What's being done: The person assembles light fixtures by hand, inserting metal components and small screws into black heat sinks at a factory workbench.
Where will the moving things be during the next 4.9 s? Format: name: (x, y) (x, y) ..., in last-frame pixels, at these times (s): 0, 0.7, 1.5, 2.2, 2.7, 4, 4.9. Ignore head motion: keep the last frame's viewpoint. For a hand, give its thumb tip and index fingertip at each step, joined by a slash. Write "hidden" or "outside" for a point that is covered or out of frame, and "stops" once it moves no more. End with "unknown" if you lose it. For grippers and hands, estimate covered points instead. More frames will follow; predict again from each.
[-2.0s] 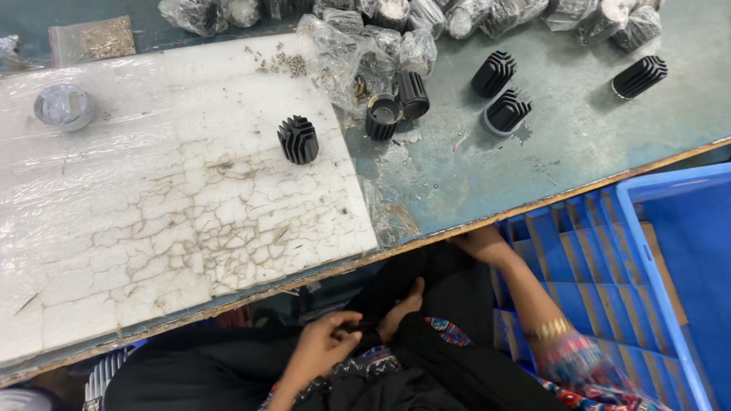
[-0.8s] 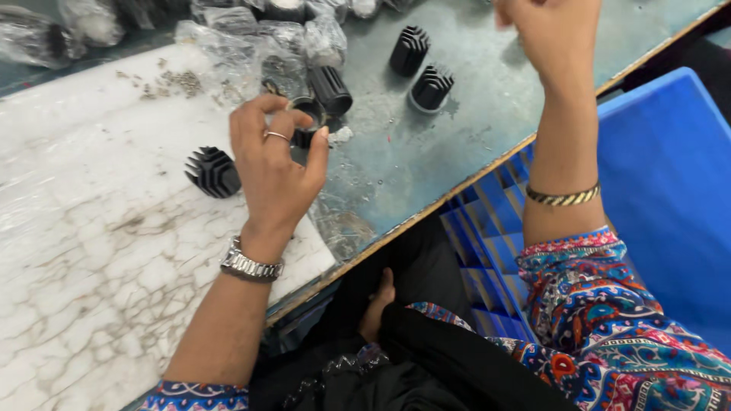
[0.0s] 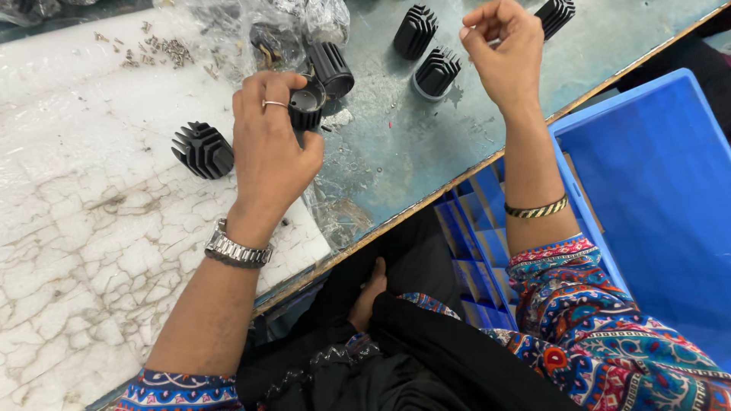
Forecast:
black finned heat sink with taped rim: (303, 107) (302, 103) (311, 108) (332, 130) (337, 139) (320, 142) (297, 121)
left hand: (300, 132)/(299, 83) (309, 139)/(297, 65) (321, 132)/(304, 85) (331, 155)/(325, 110) (336, 154)/(323, 115) (310, 171)/(306, 128) (306, 142)/(283, 103)
right hand: (467, 34)/(472, 26) (469, 122)/(468, 108) (457, 92)/(459, 75) (415, 128)/(409, 116) (351, 141)/(353, 105) (295, 59)/(279, 41) (275, 41)/(281, 40)

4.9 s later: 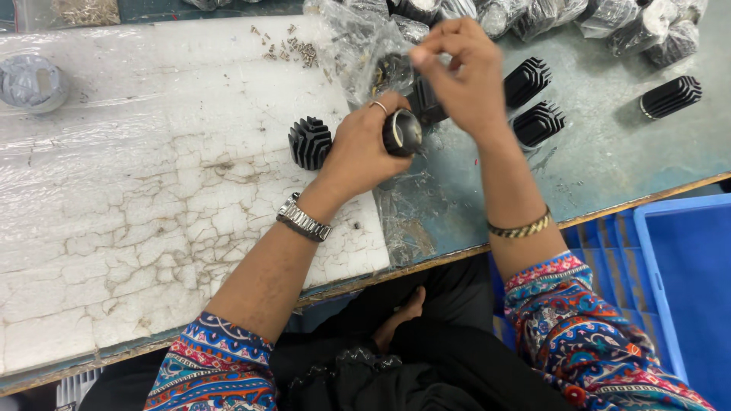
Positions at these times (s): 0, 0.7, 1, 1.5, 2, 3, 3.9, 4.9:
black finned heat sink with taped rim: (400, 132) (404, 129) (403, 123) (406, 108) (403, 105) (397, 112) (408, 139) (395, 137)
black finned heat sink with pale base: (537, 124) (537, 124) (537, 124) (537, 124) (537, 124) (537, 124) (537, 124) (551, 101)
left hand: (411, 154)/(403, 114) (417, 147)/(403, 111) (404, 138)/(402, 90) (413, 130)/(401, 82) (415, 119)/(389, 79) (414, 132)/(385, 89) (441, 167)/(428, 99) (555, 112)/(550, 72)
right hand: (414, 60)/(419, 60) (414, 109)/(408, 99) (420, 95)/(415, 91) (432, 52)/(429, 52) (446, 37)/(446, 40) (410, 77)/(405, 62) (545, 47)/(550, 41) (565, 108)/(566, 104)

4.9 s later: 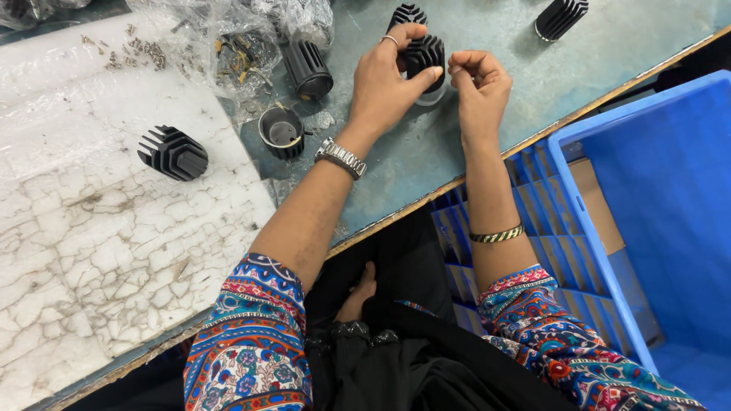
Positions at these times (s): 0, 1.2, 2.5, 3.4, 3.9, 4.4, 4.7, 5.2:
black finned heat sink with taped rim: (282, 132) (282, 132) (271, 136) (276, 138) (280, 143) (287, 145) (280, 140) (263, 128)
black finned heat sink with pale base: (425, 62) (435, 75) (406, 83) stops
left hand: (437, 71)/(420, 31) (440, 98)/(442, 61) (284, 158)/(250, 116) (289, 156)/(250, 121) (293, 161)/(254, 126) (297, 167)/(269, 126) (284, 162)/(252, 117) (270, 141)/(237, 105)
right hand: (455, 64)/(454, 60) (471, 59)/(476, 56) (268, 122)/(261, 105) (278, 114)/(268, 99) (286, 109)/(283, 94) (284, 112)/(287, 110) (301, 87)/(298, 91) (329, 76)/(323, 58)

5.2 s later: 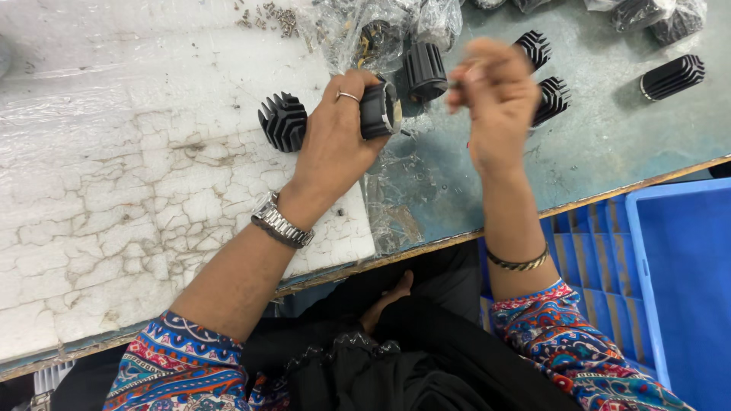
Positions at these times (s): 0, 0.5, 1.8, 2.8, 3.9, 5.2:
black finned heat sink with taped rim: (378, 110) (387, 128) (377, 120) (381, 128) (389, 117) (383, 124)
left hand: (389, 126)/(375, 84) (389, 148)/(388, 100) (391, 142)/(378, 97) (387, 146)/(380, 104) (382, 137)/(401, 112) (397, 153)/(403, 95)
right hand: (473, 76)/(472, 57) (400, 124)/(397, 100) (415, 106)/(401, 94) (406, 115)/(394, 103) (431, 87)/(423, 88) (419, 114)/(411, 102)

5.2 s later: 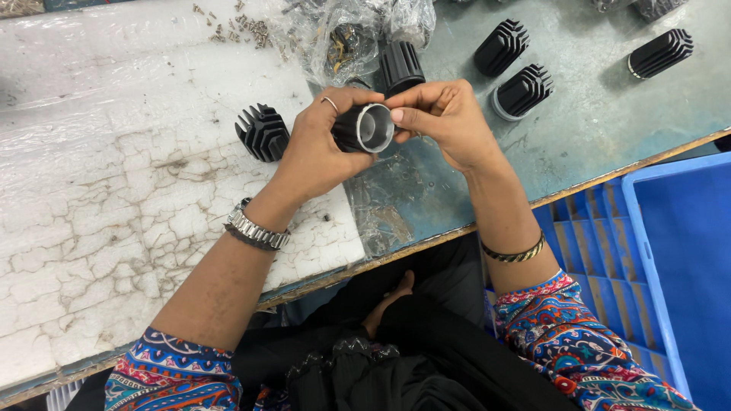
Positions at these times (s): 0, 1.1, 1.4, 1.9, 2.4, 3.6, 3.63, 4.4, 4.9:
black finned heat sink with taped rim: (363, 128) (364, 133) (362, 130) (361, 126) (349, 119) (400, 158) (398, 156) (399, 140) (399, 140)
clear plastic bag of tape scraps: (339, 43) (339, 43) (339, 43) (339, 43) (339, 43) (339, 43) (339, 43) (307, 27) (269, 28)
left hand: (376, 156)/(376, 99) (369, 158)/(383, 103) (365, 154)/(379, 103) (364, 142)/(367, 98) (366, 144)/(343, 91) (407, 180)/(405, 130) (399, 169)/(398, 125) (318, 104)/(328, 88) (304, 96)/(299, 51)
right hand: (395, 115)/(387, 104) (394, 115)/(387, 112) (394, 108)/(387, 111) (393, 108)/(389, 109) (408, 103)/(413, 109) (390, 52)/(372, 48) (382, 45)/(365, 40) (327, 10)/outside (367, 92)/(348, 70)

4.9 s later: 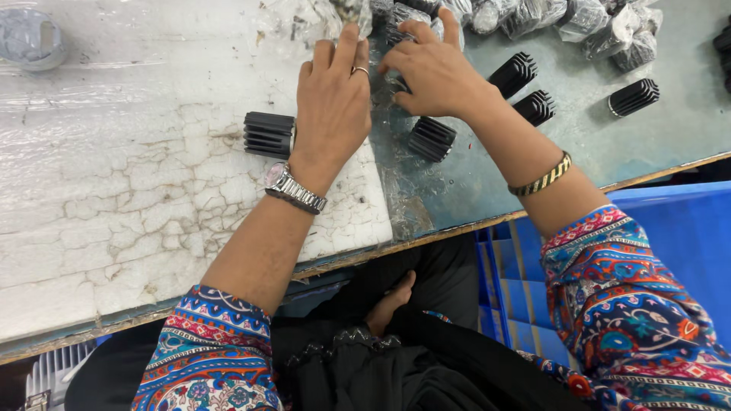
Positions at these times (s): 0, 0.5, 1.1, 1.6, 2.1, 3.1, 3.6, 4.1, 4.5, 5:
black finned heat sink with taped rim: (432, 138) (432, 138) (432, 138) (432, 138) (432, 138) (432, 138) (432, 138) (432, 138) (445, 139) (459, 126)
black finned heat sink: (268, 135) (268, 135) (268, 135) (268, 135) (268, 135) (304, 68) (237, 111) (227, 98) stops
clear plastic bag of tape scraps: (340, 18) (373, 13) (405, 49) (399, 46) (361, 4) (258, 134) stops
left hand: (353, 88)/(357, 46) (385, 77)/(387, 47) (409, 103)/(412, 89) (407, 102)/(411, 86) (360, 38)/(357, 22) (284, 202)/(288, 181) (225, 167)/(220, 184) (282, 151)/(284, 157) (445, 167)/(469, 122) (463, 140)/(451, 110)
right hand: (404, 95)/(389, 73) (419, 64)/(414, 48) (418, 18)/(422, 7) (434, 35)/(422, 39) (416, 74)/(415, 66) (279, 118)/(293, 23) (236, 143)/(194, 64) (527, 136)/(524, 116) (488, 146)/(487, 151) (469, 154)/(504, 116)

